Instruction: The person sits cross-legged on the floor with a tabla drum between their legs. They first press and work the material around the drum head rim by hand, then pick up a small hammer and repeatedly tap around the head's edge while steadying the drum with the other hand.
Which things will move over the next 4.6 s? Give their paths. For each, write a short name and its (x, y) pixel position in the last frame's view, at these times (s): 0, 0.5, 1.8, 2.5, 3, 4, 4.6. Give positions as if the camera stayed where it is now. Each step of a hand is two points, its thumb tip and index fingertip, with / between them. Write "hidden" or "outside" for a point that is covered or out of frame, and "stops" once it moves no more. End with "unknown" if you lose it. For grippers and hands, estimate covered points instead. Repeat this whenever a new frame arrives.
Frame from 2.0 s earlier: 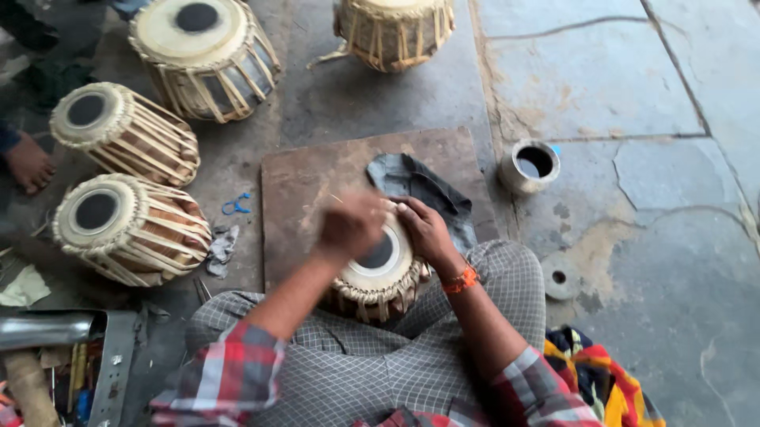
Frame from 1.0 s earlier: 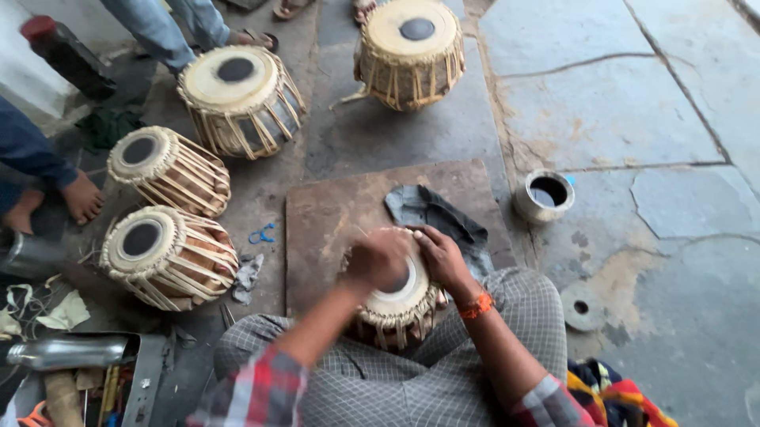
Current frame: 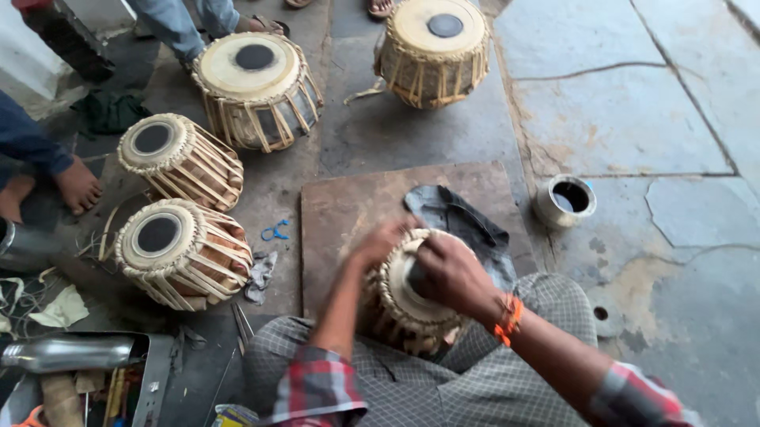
small wooden tabla drum: (418, 291) (448, 287) (434, 289) stops
smooth black stone: (418, 275) (443, 230) hidden hidden hidden hidden hidden
left hand: (413, 212)/(423, 218) (432, 211)/(445, 220) (416, 214)/(419, 221) (418, 215)/(417, 225) (420, 215)/(417, 224) (430, 226)/(435, 223) (429, 223)/(424, 229)
right hand: (420, 274)/(415, 248) (443, 265)/(437, 250) (419, 289)/(421, 276) (418, 290)/(426, 279) (428, 276)/(432, 266) (420, 293)/(425, 280) (417, 279)/(427, 269)

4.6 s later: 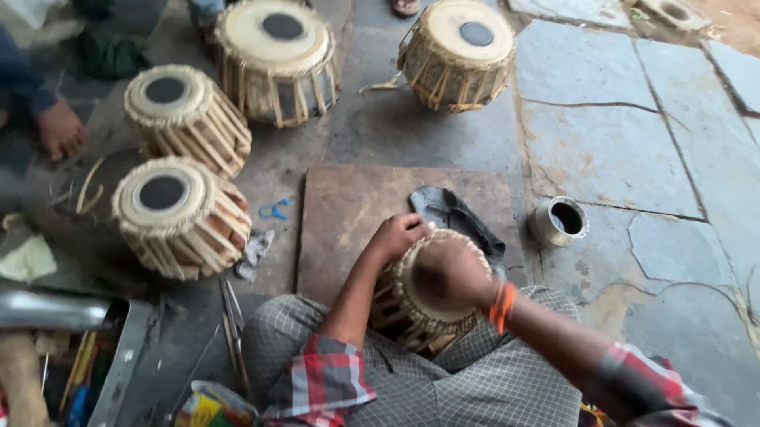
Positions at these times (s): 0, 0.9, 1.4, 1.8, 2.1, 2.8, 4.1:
small wooden tabla drum: (430, 291) (416, 291) (416, 288) (413, 292) (414, 290) (417, 289) (422, 291)
smooth black stone: hidden (421, 246) hidden hidden hidden (411, 230) hidden
left hand: (431, 224)/(424, 229) (412, 224)/(398, 234) (412, 231)/(410, 233) (411, 227)/(420, 227) (410, 225)/(411, 231) (405, 219)/(406, 222) (421, 225)/(406, 222)
right hand: (416, 277)/(428, 269) (407, 278)/(404, 258) (396, 306)/(392, 289) (400, 282)/(401, 267) (397, 282)/(399, 269) (392, 266)/(399, 256) (424, 267)/(437, 256)

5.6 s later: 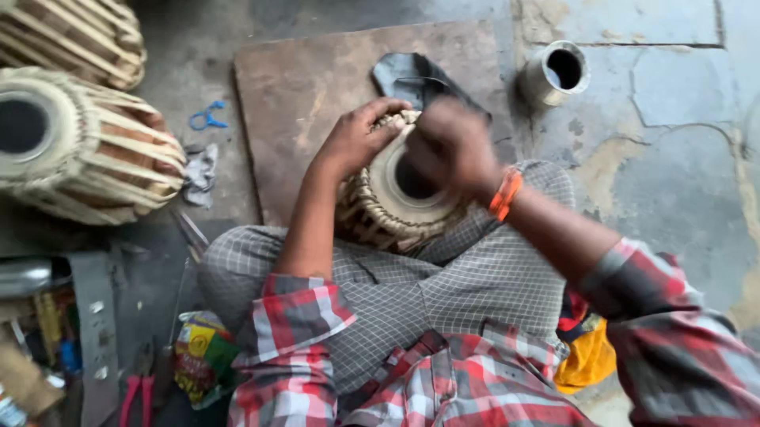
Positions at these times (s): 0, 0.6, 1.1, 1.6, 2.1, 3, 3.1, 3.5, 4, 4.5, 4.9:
left hand: (405, 127)/(407, 105) (395, 125)/(398, 105) (388, 123)/(371, 117) (385, 109)/(367, 104) (395, 125)/(394, 109) (354, 135)/(347, 118) (353, 142)/(334, 127) (380, 129)/(384, 116) (373, 135)/(385, 130) (365, 127)/(382, 127) (352, 109)/(387, 122)
right hand: (408, 182)/(410, 159) (389, 182)/(390, 160) (379, 207)/(378, 188) (373, 176)/(378, 159) (389, 184)/(396, 170) (370, 171)/(381, 160) (373, 160)/(385, 150) (389, 217)/(398, 205) (376, 219)/(388, 208) (365, 172)/(380, 166) (392, 216)/(409, 208)

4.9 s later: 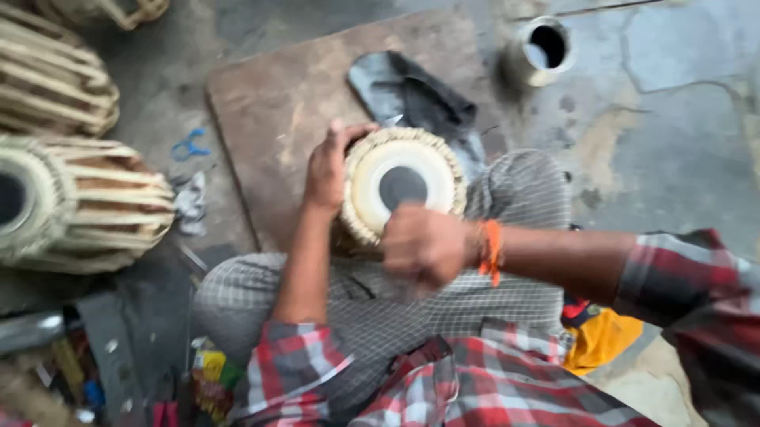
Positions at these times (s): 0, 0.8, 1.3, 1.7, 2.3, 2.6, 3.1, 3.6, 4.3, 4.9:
smooth black stone: hidden (468, 139) (462, 137) (476, 125) (482, 135) (495, 162) (472, 269) (437, 261) (364, 283) hidden
left hand: (330, 123)/(369, 129) (346, 186)/(307, 153) (433, 241)/(412, 190) (442, 242)/(397, 191) (414, 247)/(372, 201) (407, 253)/(357, 197) (399, 243)/(387, 199) (397, 238)/(365, 203) (333, 254)/(362, 256) (362, 148)/(351, 129)
right hand: (382, 228)/(399, 216) (483, 90)/(472, 116) (484, 88)/(469, 111) (504, 89)/(484, 99) (504, 118)/(476, 125) (511, 142)/(488, 141) (457, 271)/(462, 229) (422, 272)/(423, 239) (412, 273)/(419, 198) (418, 203)/(414, 161)

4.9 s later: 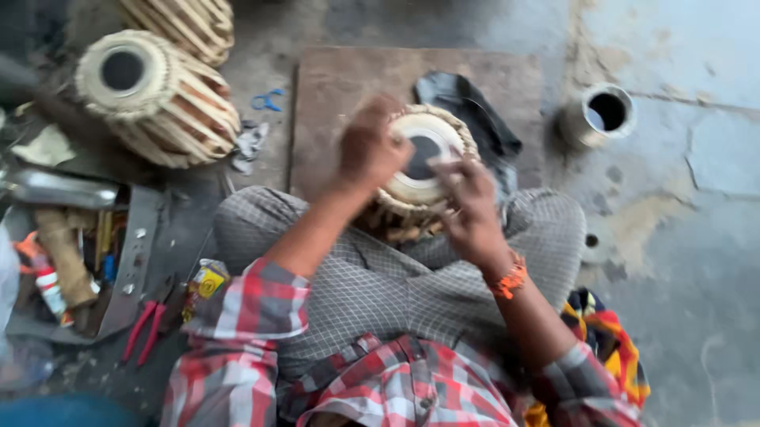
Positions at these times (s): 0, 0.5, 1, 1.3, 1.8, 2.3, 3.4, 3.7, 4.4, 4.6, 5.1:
small wooden tabla drum: (416, 170) (413, 171) (402, 175) (402, 174) (404, 177) (402, 177) (406, 178) (405, 183) (389, 176) (385, 176) (380, 172)
left hand: (402, 140)/(398, 120) (458, 145)/(460, 133) (447, 164)/(446, 154) (440, 168)/(440, 157) (428, 131)/(424, 119) (442, 172)/(442, 161) (444, 140)/(442, 124) (460, 135)/(460, 120) (420, 166)/(421, 151) (402, 136)/(399, 121) (399, 182)/(400, 166)
right hand: (434, 199)/(442, 156) (464, 151)/(465, 122) (442, 150)/(441, 128) (441, 147)/(437, 124) (443, 144)/(437, 123) (447, 143)/(439, 121) (461, 144)/(450, 125) (458, 144)/(449, 130) (430, 144)/(423, 127) (424, 140)/(417, 122) (417, 141)/(411, 124)

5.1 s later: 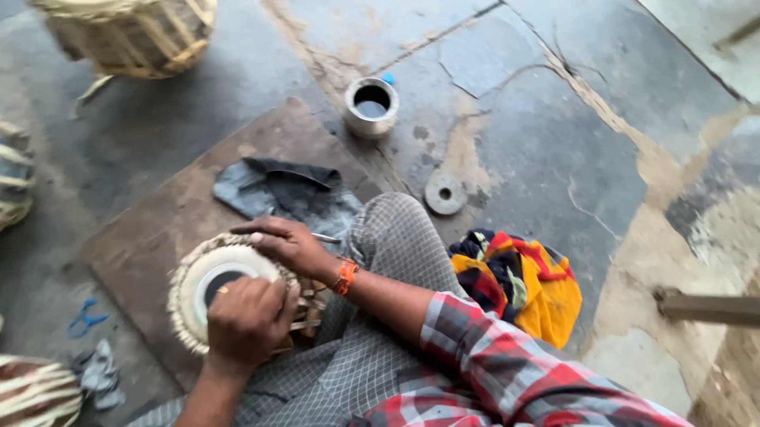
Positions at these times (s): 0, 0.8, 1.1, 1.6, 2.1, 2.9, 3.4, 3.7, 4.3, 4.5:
small wooden tabla drum: (243, 295) (252, 295) (252, 293) (247, 292) (251, 294) (280, 287) (292, 274) (296, 268) (296, 273) (290, 275)
left hand: (270, 284)/(259, 271) (236, 266)/(220, 256) (249, 262)/(233, 251) (288, 265)/(276, 249) (242, 231)/(218, 216) (216, 237)/(233, 232) (223, 231)/(237, 233) (225, 227)/(235, 235) (241, 230)/(227, 230) (244, 235)/(238, 217)
right hand: (253, 242)/(237, 231) (260, 238)/(243, 227) (264, 235)/(246, 225) (261, 235)/(244, 224) (260, 258)/(242, 226) (247, 296)/(235, 285) (252, 311)/(242, 294) (259, 304)/(245, 290) (274, 322)/(270, 305) (271, 297)/(264, 283)

